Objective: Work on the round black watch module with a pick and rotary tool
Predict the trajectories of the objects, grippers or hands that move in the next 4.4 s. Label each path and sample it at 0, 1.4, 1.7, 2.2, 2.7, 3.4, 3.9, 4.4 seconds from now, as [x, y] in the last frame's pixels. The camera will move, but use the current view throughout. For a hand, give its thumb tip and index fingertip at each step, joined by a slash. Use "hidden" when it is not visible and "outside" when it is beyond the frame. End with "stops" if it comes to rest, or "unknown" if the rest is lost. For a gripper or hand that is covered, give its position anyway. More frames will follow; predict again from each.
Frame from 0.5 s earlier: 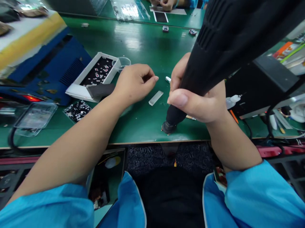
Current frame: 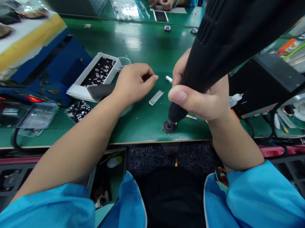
black handheld rotary tool: [223, 42] [219, 48] [215, 48] [218, 49] [221, 47] [221, 48] [221, 46] [220, 49]
right hand: [156, 101]/[170, 92] [159, 96]/[183, 97] [160, 94]/[185, 95] [162, 93]/[184, 97] [159, 97]/[187, 99] [160, 89]/[185, 92] [160, 91]/[184, 95] [161, 94]/[184, 95]

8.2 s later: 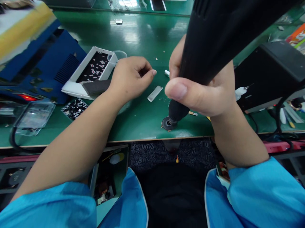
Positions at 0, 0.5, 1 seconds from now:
right hand: [153, 87]/[178, 92] [150, 87]/[178, 91] [150, 84]/[184, 87]

